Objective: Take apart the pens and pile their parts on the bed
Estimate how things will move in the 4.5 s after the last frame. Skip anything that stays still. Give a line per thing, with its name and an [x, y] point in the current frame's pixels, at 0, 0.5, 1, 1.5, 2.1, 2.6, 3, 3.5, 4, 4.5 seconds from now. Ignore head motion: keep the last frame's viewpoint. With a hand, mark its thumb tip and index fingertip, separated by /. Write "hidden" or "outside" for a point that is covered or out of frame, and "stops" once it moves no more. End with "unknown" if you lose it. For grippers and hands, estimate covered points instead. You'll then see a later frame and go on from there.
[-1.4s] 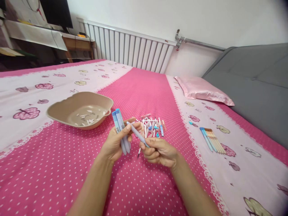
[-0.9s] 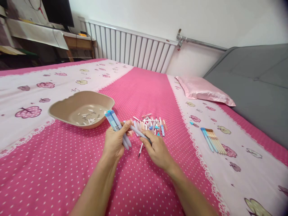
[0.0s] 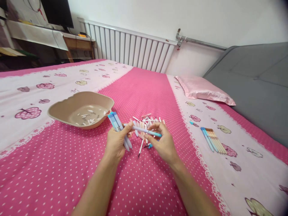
bunch of blue pens: [119, 128] [122, 129] [120, 128] [123, 128] [114, 127] [135, 132] [137, 131] [134, 131] [141, 138] [128, 133]
lavender pen with blue end: [145, 131] [142, 133] [145, 132] [146, 129] [130, 123] hidden hidden hidden hidden hidden
left hand: [134, 123]/[130, 126] [138, 127]/[136, 120] [136, 124]/[131, 128] [140, 128]/[137, 124] [129, 121]/[124, 123] [134, 139]/[137, 137] [142, 135]/[141, 135] [140, 135]/[136, 138] [156, 145]/[151, 142] [139, 131]/[138, 130]
right hand: [145, 135]/[148, 128] [148, 132]/[144, 143] [145, 135]/[145, 133] [150, 131]/[149, 129] [161, 130]/[159, 127] [159, 129]/[155, 127] [147, 133]/[145, 131] [159, 128]/[160, 118] [144, 135]/[147, 136] [160, 123]/[162, 123]

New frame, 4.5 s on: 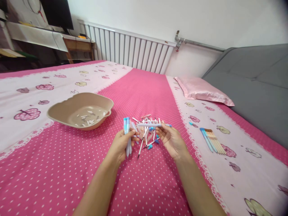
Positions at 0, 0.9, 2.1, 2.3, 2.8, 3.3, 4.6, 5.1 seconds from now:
bunch of blue pens: [127, 134] [124, 131] [118, 129] [116, 128] [113, 129] [131, 133] [128, 132] [146, 135]
lavender pen with blue end: [153, 125] [139, 134] [140, 132] [139, 130] [132, 127] [147, 141] hidden hidden
left hand: [139, 132]/[138, 131] [137, 126]/[137, 122] [135, 125]/[128, 126] [131, 123]/[123, 128] [129, 123]/[120, 127] [145, 131]/[143, 131] [144, 130]/[140, 129] [157, 146]/[154, 141]
right hand: [159, 124]/[161, 124] [144, 138]/[144, 147] [144, 136]/[139, 136] [149, 134]/[144, 130] [156, 130]/[153, 129] [147, 134]/[143, 134] [160, 126]/[159, 121] [145, 133]/[145, 133]

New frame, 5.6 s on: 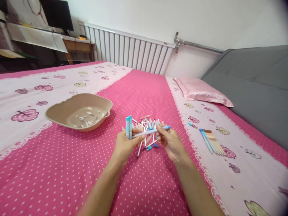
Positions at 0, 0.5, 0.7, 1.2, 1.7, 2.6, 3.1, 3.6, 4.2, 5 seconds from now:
bunch of blue pens: [129, 130] [123, 130] [121, 129] [117, 128] [118, 129] [112, 129] [128, 130] [127, 129] hidden hidden
lavender pen with blue end: [151, 131] [140, 134] [139, 133] [142, 132] [141, 132] [130, 126] [137, 133] hidden hidden hidden
light blue pen: hidden hidden hidden hidden hidden hidden hidden hidden [153, 133] [140, 135]
light blue pen: hidden hidden hidden hidden hidden hidden hidden hidden [134, 141] [124, 129]
left hand: [147, 135]/[142, 133] [137, 126]/[140, 125] [136, 126]/[137, 125] [134, 125]/[130, 126] [136, 126]/[130, 130] [127, 124]/[121, 127] [138, 136]/[134, 134] [138, 135]/[135, 132] [145, 140]/[149, 136] [137, 128]/[140, 128]
right hand: [157, 126]/[159, 130] [144, 142]/[142, 150] [143, 139]/[145, 148] [145, 137]/[144, 142] [146, 136]/[142, 136] [160, 131]/[157, 124] [164, 127]/[161, 124] [163, 127]/[160, 121] [155, 127]/[154, 130] [144, 138]/[142, 139]

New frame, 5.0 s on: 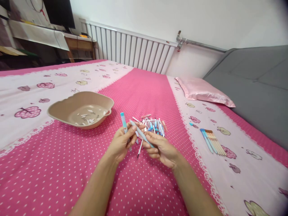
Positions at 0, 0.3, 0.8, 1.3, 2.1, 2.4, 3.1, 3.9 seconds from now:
light blue pen: [141, 134] [141, 133] [141, 132] [139, 131] [141, 130] [143, 131] [136, 127] [134, 129]
light blue pen: [125, 127] [125, 127] [124, 126] [120, 125] [121, 124] [120, 125] [116, 124] [119, 125]
left hand: [138, 126]/[141, 126] [139, 127]/[142, 124] [140, 126]/[140, 130] [138, 124]/[134, 131] [137, 124]/[137, 125] [137, 124]/[132, 132] [133, 122]/[132, 128] [134, 125]/[132, 129]
right hand: [146, 136]/[143, 137] [144, 136]/[144, 145] [145, 135]/[144, 144] [143, 136]/[140, 134] [146, 135]/[143, 139] [148, 135]/[147, 133] [154, 131]/[153, 129] [163, 128]/[161, 125]

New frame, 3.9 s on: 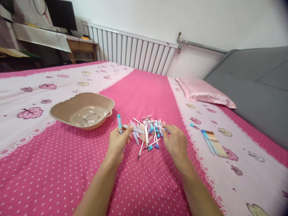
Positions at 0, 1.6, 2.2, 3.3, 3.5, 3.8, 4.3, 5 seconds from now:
light blue pen: [120, 125] [133, 129] [151, 134] [156, 129] [155, 129] [155, 129] [147, 128] [131, 126]
left hand: [135, 126]/[132, 129] [143, 137]/[141, 131] [149, 141]/[146, 136] [145, 131]/[144, 136] [138, 126]/[141, 141] [147, 135]/[145, 132] [137, 124]/[138, 141] [133, 129]/[133, 132]
right hand: [164, 129]/[161, 126] [161, 126]/[160, 121] [152, 131]/[154, 131] [159, 126]/[159, 125] [159, 126]/[160, 124] [160, 126]/[161, 123] [170, 121]/[170, 121] [164, 126]/[167, 123]

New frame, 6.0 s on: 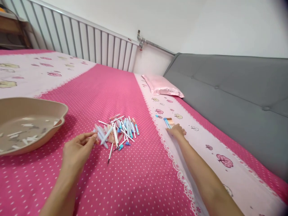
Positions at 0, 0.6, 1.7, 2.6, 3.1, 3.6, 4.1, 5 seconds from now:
bunch of peach and blue pens: [170, 124] [166, 112] [80, 153] [102, 148] [107, 137] [59, 147] [85, 144] hidden
left hand: [99, 135]/[97, 134] [96, 136]/[95, 135] [108, 135]/[105, 129] [109, 137]/[112, 134] [103, 135]/[103, 129] [116, 136]/[114, 130] [122, 143]/[121, 141] [95, 132]/[90, 128]
right hand: [166, 128]/[176, 125] [163, 118]/[165, 118] [127, 150]/[121, 144] [133, 146]/[129, 144] [128, 142]/[127, 139] [102, 154]/[103, 131] [115, 136]/[117, 137] [112, 134]/[112, 133]

